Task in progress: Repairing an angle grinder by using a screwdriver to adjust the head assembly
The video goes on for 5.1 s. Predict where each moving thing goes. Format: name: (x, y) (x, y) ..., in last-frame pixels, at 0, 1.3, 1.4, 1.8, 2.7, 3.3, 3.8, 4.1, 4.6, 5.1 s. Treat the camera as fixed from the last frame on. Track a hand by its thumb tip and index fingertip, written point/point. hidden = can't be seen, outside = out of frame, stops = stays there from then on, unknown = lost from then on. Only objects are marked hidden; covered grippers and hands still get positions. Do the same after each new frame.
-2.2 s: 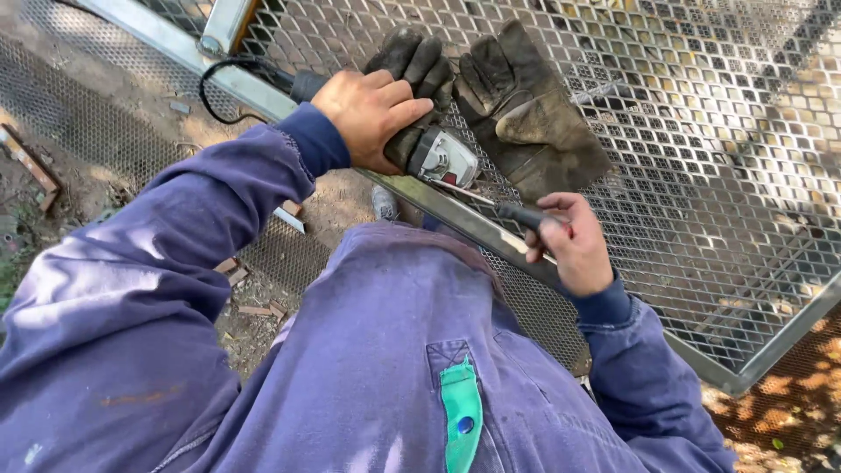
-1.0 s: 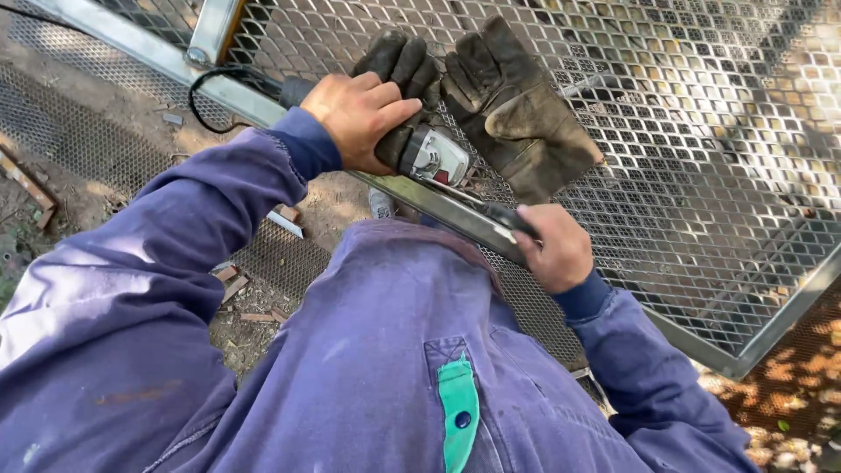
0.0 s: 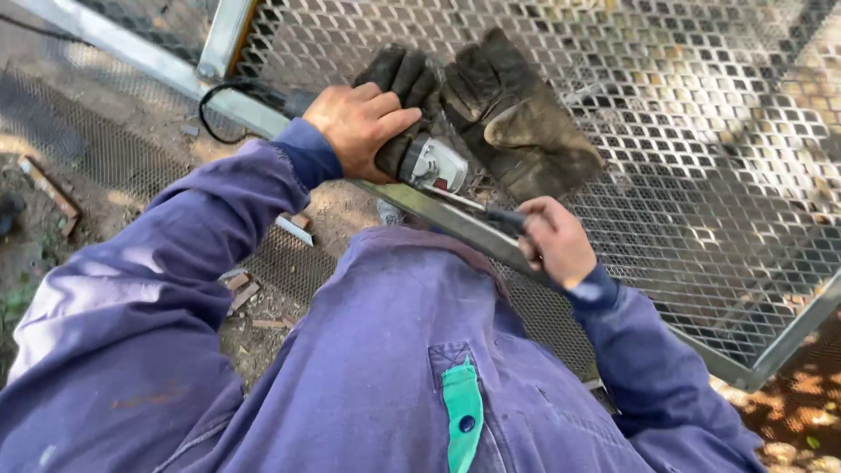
angle grinder: (392, 147) (386, 142) (392, 142) (386, 140) (391, 142) (387, 144) (373, 144) (383, 141) (356, 165) (347, 138)
black and red screwdriver: (491, 214) (486, 206) (491, 209) (486, 203) (490, 207) (499, 197) (535, 96) stops
leather work glove with red-trimmed cuff: (392, 81) (392, 81) (392, 81) (392, 81) (392, 81) (392, 81) (345, 20) outside stops
right hand: (528, 220)/(524, 215) (512, 215)/(498, 214) (515, 210)/(499, 212) (503, 220)/(505, 206) (491, 220)/(497, 203) (504, 209)/(507, 190) (541, 130)/(558, 101) (517, 169)/(527, 150) (435, 152)/(442, 135) (385, 134)/(427, 96)

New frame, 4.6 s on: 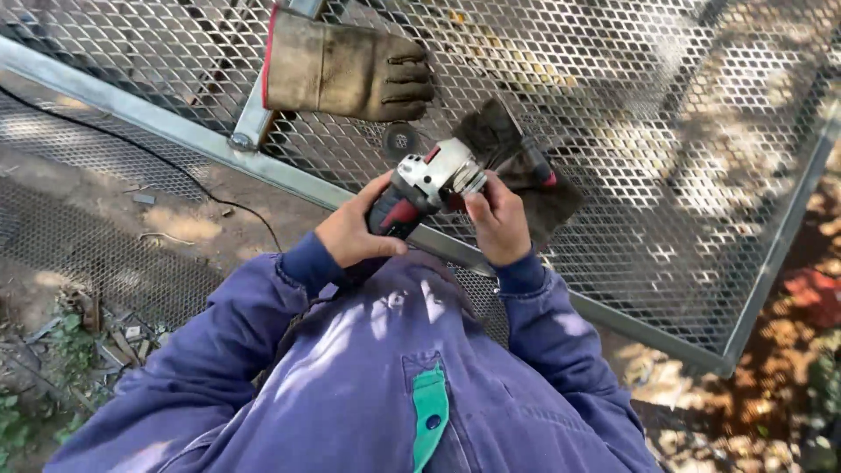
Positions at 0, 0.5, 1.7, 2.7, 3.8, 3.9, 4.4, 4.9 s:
angle grinder: (398, 210) (395, 187) (400, 189) stops
left hand: (414, 251)/(400, 166) (407, 225)/(396, 147) (415, 218)/(397, 143) (415, 218)/(397, 141) (411, 225)/(401, 151) (411, 225)/(400, 150) stops
right hand: (475, 193)/(470, 180) (441, 179)/(472, 148) (467, 150)/(458, 176) (453, 166)/(470, 141) (466, 165)/(474, 166) (482, 151)/(465, 186) (445, 210)/(479, 160) (458, 175)/(461, 180)

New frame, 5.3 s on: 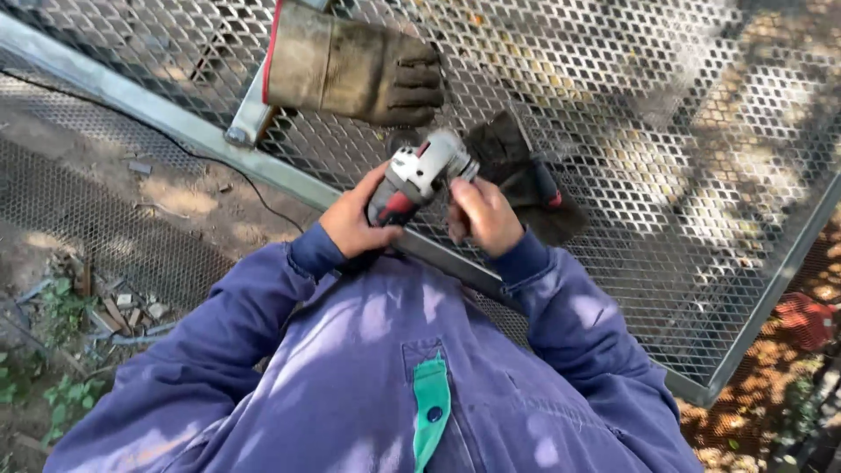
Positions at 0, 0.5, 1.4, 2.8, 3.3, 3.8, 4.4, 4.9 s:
angle grinder: (397, 202) (397, 199) (393, 194) (392, 192) (395, 191) (390, 196) (412, 189) (336, 235)
left hand: (406, 234)/(398, 157) (407, 231)/(398, 154) (407, 226)/(393, 154) (406, 222)/(389, 150) (408, 224)/(386, 147) (402, 226)/(378, 145) (322, 237)/(318, 198) (329, 285)/(339, 249)
right hand: (454, 179)/(453, 213) (452, 183)/(474, 155) (467, 140)/(457, 177) (457, 151)/(448, 180) (461, 146)/(462, 138) (466, 170)/(446, 145) (389, 270)/(402, 213) (354, 324)/(317, 291)

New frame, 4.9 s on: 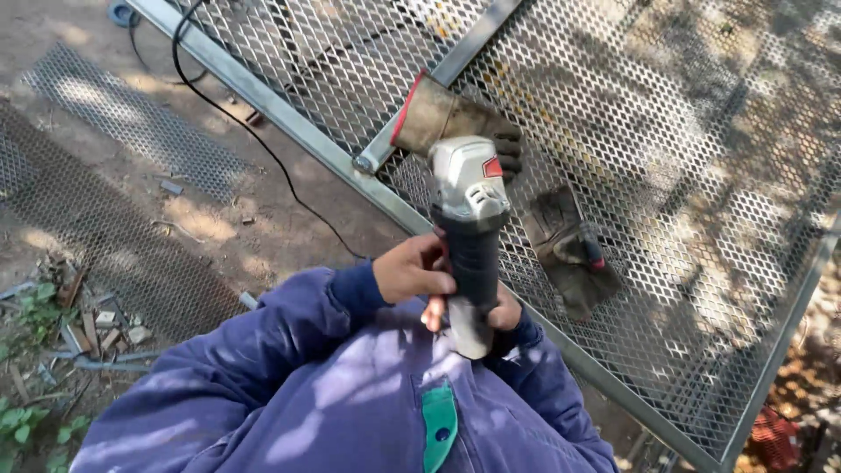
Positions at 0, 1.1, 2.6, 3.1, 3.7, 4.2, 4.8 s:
angle grinder: (470, 247) (561, 257) (560, 258) (541, 257) (551, 253) (542, 251) (543, 249)
left hand: (458, 287)/(466, 261) (560, 193)/(547, 179) (553, 195)/(546, 164) (550, 204)/(541, 152) (543, 200)/(523, 193) (543, 173)/(513, 178) (515, 150)/(510, 188)
right hand: (476, 324)/(440, 293) (534, 317)/(513, 271) (539, 323)/(514, 279) (533, 316)/(506, 274) (532, 308)/(503, 268) (532, 308)/(499, 270) (529, 303)/(496, 265)

